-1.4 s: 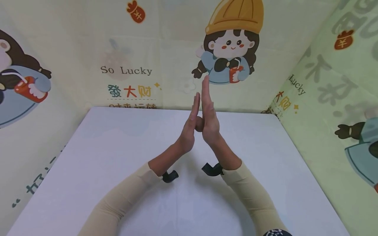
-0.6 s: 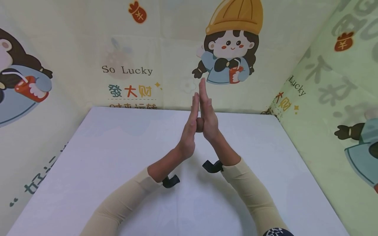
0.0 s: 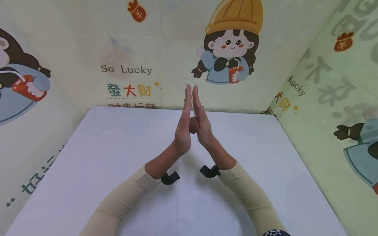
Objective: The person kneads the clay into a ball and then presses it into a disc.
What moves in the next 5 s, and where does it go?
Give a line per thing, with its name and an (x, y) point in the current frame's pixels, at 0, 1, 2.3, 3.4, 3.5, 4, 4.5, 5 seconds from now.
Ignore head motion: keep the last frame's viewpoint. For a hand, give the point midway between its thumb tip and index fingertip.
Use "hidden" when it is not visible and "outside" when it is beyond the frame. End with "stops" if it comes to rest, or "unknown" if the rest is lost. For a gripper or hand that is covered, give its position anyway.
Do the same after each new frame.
brown clay ball: (194, 125) (186, 121) (197, 122) (186, 120) (186, 120) (185, 123) (192, 122) (198, 122)
left hand: (188, 99) (176, 86) (193, 100) (170, 79) (168, 79) (172, 84) (186, 94) (194, 101)
right hand: (198, 95) (194, 103) (208, 86) (194, 103) (194, 105) (193, 108) (199, 97) (208, 86)

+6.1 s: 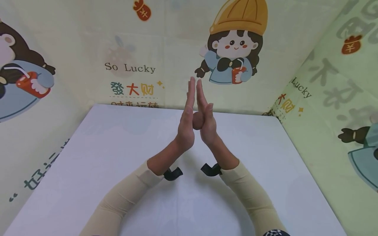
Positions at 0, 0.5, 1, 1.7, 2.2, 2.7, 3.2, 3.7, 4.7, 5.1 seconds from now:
brown clay ball: (198, 121) (191, 118) (187, 118) (196, 120) (203, 121) (202, 119) (194, 118) (187, 118) (193, 116) (197, 114)
left hand: (190, 92) (179, 79) (176, 80) (191, 94) (199, 103) (197, 100) (186, 87) (176, 79) (189, 92) (193, 94)
right hand: (205, 91) (199, 98) (196, 104) (205, 93) (216, 82) (213, 84) (202, 94) (194, 103) (201, 90) (207, 80)

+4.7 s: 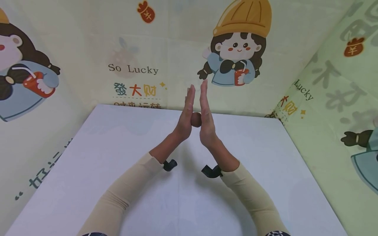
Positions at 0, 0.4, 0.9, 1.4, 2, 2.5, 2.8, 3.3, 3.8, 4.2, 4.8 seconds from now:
brown clay ball: (196, 119) (200, 118) (201, 114) (196, 113) (186, 113) (189, 117) (194, 120) (199, 121) (203, 122) (205, 122) (200, 122)
left hand: (192, 95) (196, 97) (198, 92) (188, 79) (174, 75) (183, 85) (190, 92) (196, 99) (201, 104) (201, 107) (194, 100)
right hand: (205, 94) (211, 84) (211, 82) (202, 90) (192, 100) (198, 99) (202, 98) (209, 90) (215, 86) (218, 83) (208, 90)

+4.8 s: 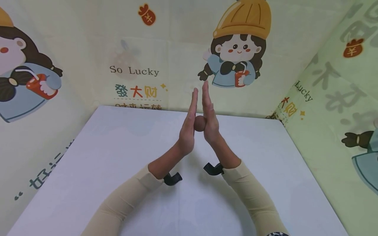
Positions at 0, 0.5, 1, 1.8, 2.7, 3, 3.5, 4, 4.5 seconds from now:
brown clay ball: (200, 123) (192, 123) (187, 122) (197, 121) (199, 118) (196, 118) (188, 116) (187, 116) (194, 120)
left hand: (194, 102) (182, 90) (176, 84) (194, 97) (192, 96) (188, 91) (176, 81) (179, 84) (191, 96)
right hand: (208, 92) (198, 103) (194, 110) (205, 91) (210, 84) (204, 90) (195, 98) (194, 98) (202, 92)

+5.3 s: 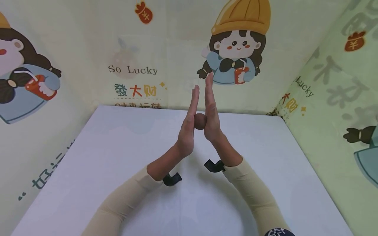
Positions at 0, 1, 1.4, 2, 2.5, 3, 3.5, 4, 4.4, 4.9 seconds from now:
brown clay ball: (200, 121) (188, 117) (190, 118) (196, 120) (203, 123) (206, 125) (199, 122) (192, 118) stops
left hand: (194, 100) (174, 78) (180, 80) (191, 91) (200, 104) (202, 110) (193, 99) (182, 86) (177, 82) (183, 87)
right hand: (210, 87) (194, 104) (196, 104) (204, 99) (216, 91) (220, 86) (207, 92) (199, 100) (195, 104) (196, 103)

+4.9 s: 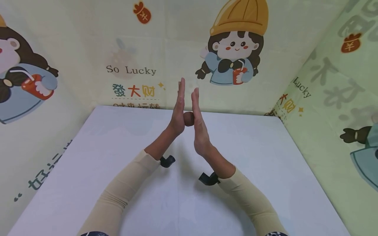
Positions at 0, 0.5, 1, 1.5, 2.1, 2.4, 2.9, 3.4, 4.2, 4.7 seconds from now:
brown clay ball: (188, 119) (197, 121) (203, 122) (198, 121) (189, 119) (187, 117) (192, 120) (196, 122) (200, 120) (194, 118)
left hand: (182, 88) (194, 98) (199, 106) (193, 99) (180, 84) (181, 84) (187, 92) (194, 100) (195, 105) (187, 95)
right hand: (195, 104) (204, 94) (214, 86) (206, 92) (196, 102) (195, 101) (198, 102) (204, 95) (211, 83) (202, 89)

